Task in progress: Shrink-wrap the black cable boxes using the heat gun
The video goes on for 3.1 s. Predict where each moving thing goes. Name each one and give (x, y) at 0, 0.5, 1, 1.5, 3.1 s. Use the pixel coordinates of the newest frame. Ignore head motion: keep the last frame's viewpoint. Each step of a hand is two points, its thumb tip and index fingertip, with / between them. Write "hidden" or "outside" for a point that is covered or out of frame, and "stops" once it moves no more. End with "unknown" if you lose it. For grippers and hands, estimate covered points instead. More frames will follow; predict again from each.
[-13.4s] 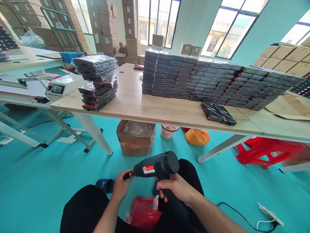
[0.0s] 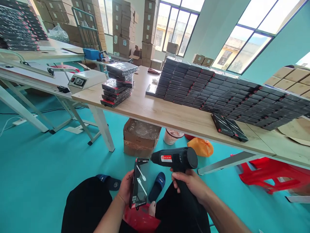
black heat gun: (176, 158) (171, 187) (165, 183) (169, 163) (172, 179)
black cable box: (140, 183) (138, 181) (139, 179) (140, 181) (125, 171)
left hand: (137, 170)/(140, 172) (136, 171)/(138, 167) (136, 170)/(139, 168) (137, 170)/(140, 169) (122, 165)/(126, 165)
right hand: (172, 174)/(171, 174) (177, 212)/(176, 209) (167, 211)/(168, 211) (166, 181)/(165, 181) (171, 197)/(166, 199)

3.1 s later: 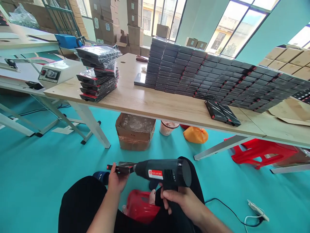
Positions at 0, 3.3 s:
black heat gun: (166, 172) (160, 193)
right hand: (165, 192)/(161, 193) (172, 217)/(168, 213)

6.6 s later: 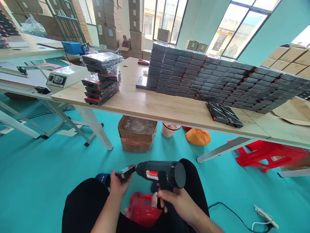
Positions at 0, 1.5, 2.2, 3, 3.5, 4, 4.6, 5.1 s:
black heat gun: (162, 173) (177, 172) (170, 167) (181, 164) (166, 169) (167, 172) (175, 164) (167, 163)
black cable box: (126, 173) (132, 170) (138, 172) (140, 169) (133, 171) (136, 170) stops
left hand: (118, 170)/(124, 165) (131, 171)/(130, 165) (136, 176)/(135, 168) (133, 175)/(137, 166) stops
right hand: (161, 190)/(160, 193) (180, 188)/(176, 189) (165, 185)/(165, 185) (179, 177)/(176, 179) (167, 186)/(166, 186) (168, 186)/(166, 186) (174, 177)/(172, 178) (163, 181)/(164, 180)

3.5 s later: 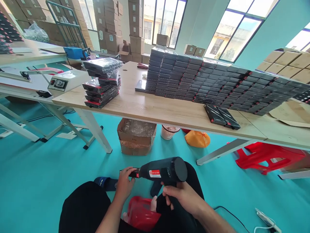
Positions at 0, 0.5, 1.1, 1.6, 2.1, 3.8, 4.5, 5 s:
black heat gun: (165, 171) (166, 174) (174, 166) (166, 165) (164, 170) (169, 158) (163, 180) (165, 177)
black cable box: (133, 173) (135, 173) (137, 171) (136, 173) (131, 180) (135, 189) (131, 186) hidden
left hand: (132, 179)/(137, 170) (133, 178)/(137, 169) (131, 177)/(135, 168) (132, 177)/(135, 170) (126, 174)/(130, 169) (132, 171)/(135, 173) (131, 169)/(139, 170) unknown
right hand: (166, 189)/(165, 189) (167, 188)/(165, 189) (173, 180)/(171, 181) (162, 183)/(163, 183) (164, 189)/(163, 192) (161, 171)/(162, 173) (169, 196)/(168, 194) (162, 199)/(160, 203)

